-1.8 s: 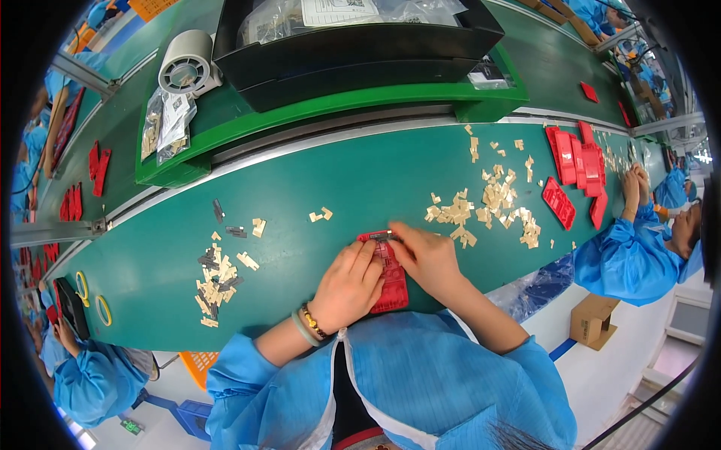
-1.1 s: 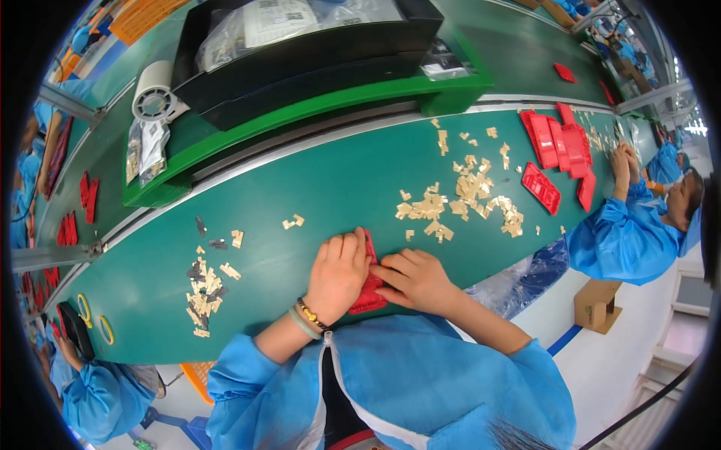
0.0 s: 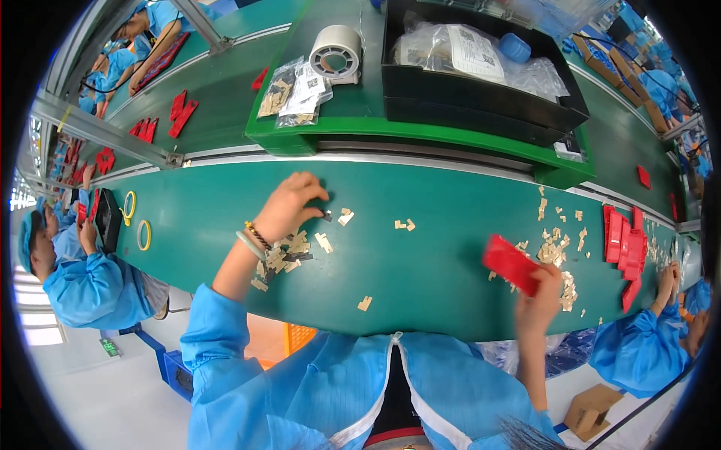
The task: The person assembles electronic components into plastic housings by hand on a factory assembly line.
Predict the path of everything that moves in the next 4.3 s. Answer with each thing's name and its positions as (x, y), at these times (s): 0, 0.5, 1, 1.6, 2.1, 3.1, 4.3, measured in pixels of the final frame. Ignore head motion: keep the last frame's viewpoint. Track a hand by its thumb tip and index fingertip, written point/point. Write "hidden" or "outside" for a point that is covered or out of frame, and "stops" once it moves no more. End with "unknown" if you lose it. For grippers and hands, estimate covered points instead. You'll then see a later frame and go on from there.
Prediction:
red plastic housing: (513, 265) (419, 279) (415, 278) (429, 287) (429, 287) (427, 284) (421, 285)
black adhesive flex component: (324, 215) (325, 215) (325, 215) (421, 273) (431, 276) (432, 271) (408, 252)
left hand: (317, 209)/(320, 199) (321, 220)/(325, 211) (313, 219)/(314, 208) (419, 289)/(418, 264) (418, 284)/(423, 275) (412, 275)/(420, 264) (411, 295)/(410, 270)
right hand: (530, 286)/(535, 272) (425, 321)/(431, 300) (412, 315)/(407, 299) (423, 266)/(424, 255) (435, 279)/(431, 274) (449, 281)/(456, 270) (416, 249)/(420, 252)

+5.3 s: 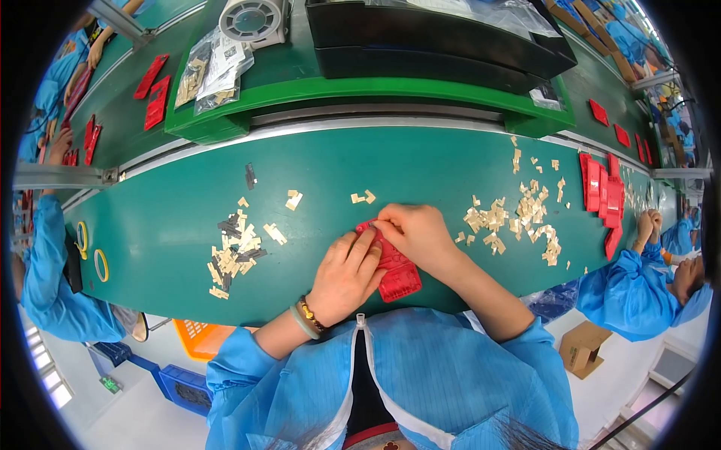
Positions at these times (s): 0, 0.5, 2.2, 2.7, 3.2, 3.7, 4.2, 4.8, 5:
red plastic housing: hidden hidden (443, 215) (441, 248) (416, 217) (442, 234) (442, 234) (434, 241) (432, 243)
red plastic housing: hidden hidden (375, 247) (342, 257) stops
black adhesive flex component: (250, 175) (250, 175) (250, 175) (252, 172) (370, 230) (399, 244) hidden hidden hidden
left hand: (381, 270)/(377, 245) (384, 255)/(384, 235) (380, 272)/(352, 225) (254, 184)/(249, 184) (354, 232)/(365, 238) (387, 249)/(395, 242) (409, 286)/(427, 274) (409, 239)/(417, 234) (411, 238)/(426, 222)
right hand: (377, 222)/(382, 219) (423, 232)/(423, 221) (453, 226)/(455, 199) (403, 292)/(423, 251) (396, 253)/(393, 227) (401, 246)/(407, 232) (488, 218)/(496, 211) (441, 259)/(451, 247) (441, 250)/(449, 237)

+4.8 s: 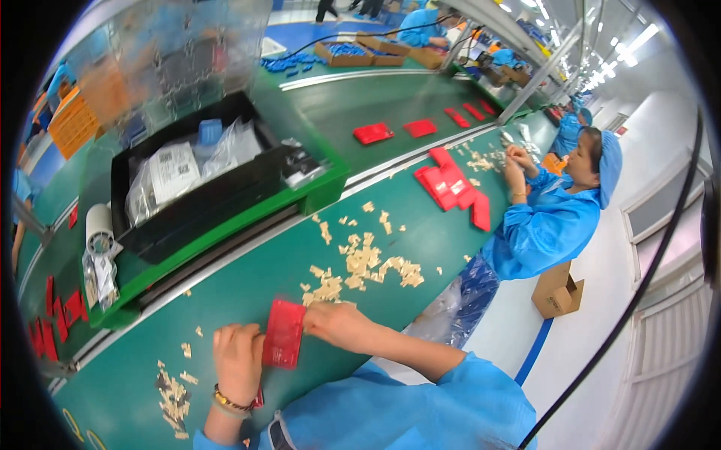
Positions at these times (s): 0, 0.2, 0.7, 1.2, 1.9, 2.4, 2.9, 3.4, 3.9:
red plastic housing: (284, 333) (284, 335) (279, 344) (281, 348) (283, 349) (284, 350) (280, 350) (283, 341) hidden
red plastic housing: (258, 396) (258, 396) (258, 396) (258, 396) (258, 396) (258, 396) (258, 396) (258, 396) (244, 387)
black adhesive flex component: hidden hidden (281, 316) (262, 324) (264, 324) (261, 326) (258, 327) hidden hidden
left hand: (264, 341)/(262, 335) (270, 339)/(270, 324) (298, 362)/(280, 337) (292, 360)/(269, 339) (290, 355)/(274, 340) (289, 355)/(273, 341) (283, 353)/(268, 333) (261, 343)/(253, 325) (203, 369)/(197, 367)
right hand: (306, 341)/(306, 329) (296, 336)/(290, 325) (294, 311)/(293, 308) (272, 321)/(271, 316) (272, 318)/(276, 319) (272, 321)/(275, 321) (292, 335)/(284, 324) (322, 355)/(311, 351) (283, 378)/(255, 372)

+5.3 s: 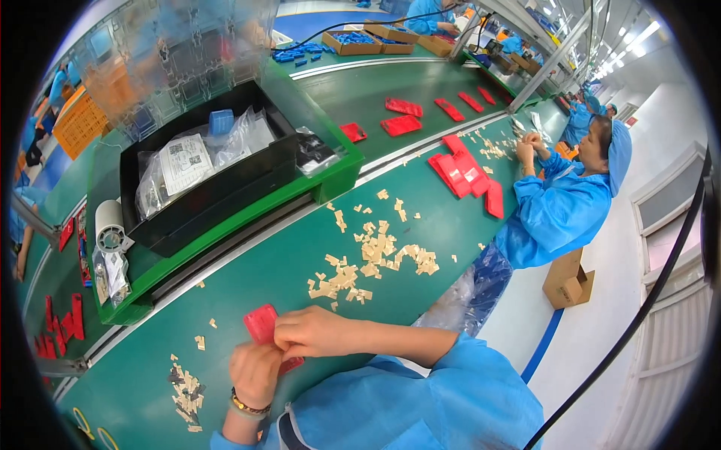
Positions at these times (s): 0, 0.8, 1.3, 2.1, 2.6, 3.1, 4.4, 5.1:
red plastic housing: (270, 334) (268, 341) (285, 339) (284, 339) (285, 341) (285, 337) hidden hidden
red plastic housing: hidden hidden hidden hidden hidden hidden (452, 176) (301, 300)
red plastic housing: hidden hidden hidden hidden hidden hidden (437, 172) (416, 181)
black adhesive flex component: hidden (235, 319) (268, 311) (269, 313) (267, 317) (266, 313) hidden hidden
left hand: (279, 352)/(276, 355) (246, 341)/(239, 323) (290, 350)/(275, 332) (286, 349)/(274, 331) (286, 348)/(275, 334) (282, 342)/(271, 324) (173, 388)/(166, 388) (182, 378)/(178, 379)
right hand: (286, 361)/(285, 345) (274, 333)/(271, 326) (270, 309)/(270, 307) (270, 312)/(274, 307) (266, 313)/(272, 310) (286, 314)/(279, 305) (442, 186)/(451, 173) (317, 289)/(308, 287)

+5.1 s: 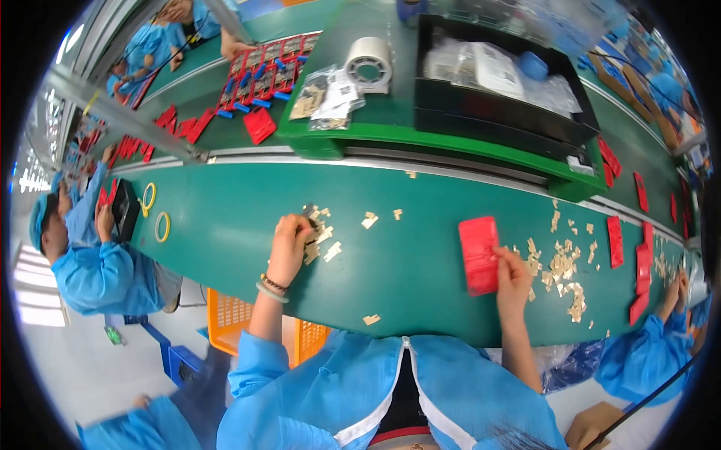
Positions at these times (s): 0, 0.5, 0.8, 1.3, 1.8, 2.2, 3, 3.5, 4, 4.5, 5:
red plastic housing: (480, 255) (419, 276) (429, 279) (432, 282) stops
black adhesive flex component: (310, 219) (303, 215) (305, 211) (437, 258) (442, 282) hidden hidden (429, 248) stops
cream backing paper: hidden hidden hidden hidden (442, 284) (458, 277) (527, 209) stops
left hand: (310, 233)/(307, 230) (301, 225)/(298, 221) (302, 220)/(303, 219) (430, 267)/(432, 263) (435, 288)/(441, 285) (442, 331)/(453, 328) (414, 261)/(424, 245) (413, 286)/(421, 265) (417, 289)/(421, 267) stops
right hand: (500, 259)/(495, 251) (429, 288)/(430, 273) (430, 271)/(432, 257) (447, 255)/(452, 245) (449, 288)/(448, 280) (468, 279)/(466, 276) (460, 280)/(466, 267) (435, 245)/(437, 249) stops

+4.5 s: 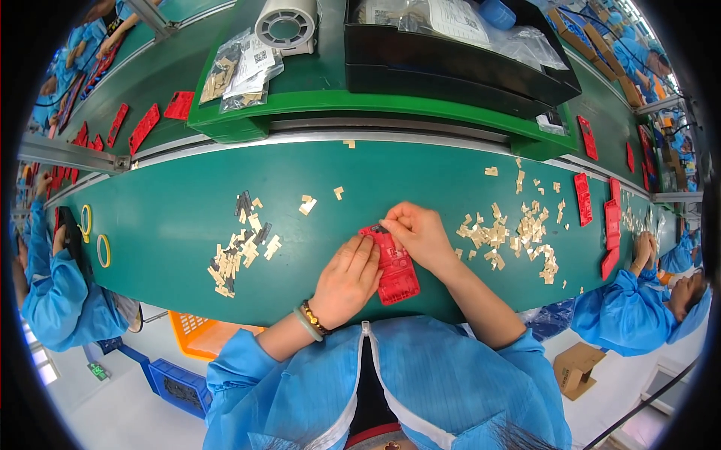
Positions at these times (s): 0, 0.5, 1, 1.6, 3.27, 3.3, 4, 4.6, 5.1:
red plastic housing: (392, 265) (392, 264) (390, 262) (386, 260) (394, 265) (395, 264) (393, 263) (390, 262) (456, 123)
right hand: (384, 223)/(388, 226) (385, 222)/(389, 226) (388, 220)/(391, 224) (388, 227)/(390, 230) (388, 227)/(394, 227) (385, 226)/(391, 227) (405, 250)/(403, 233) (401, 299)/(395, 292) (450, 154)/(450, 140)

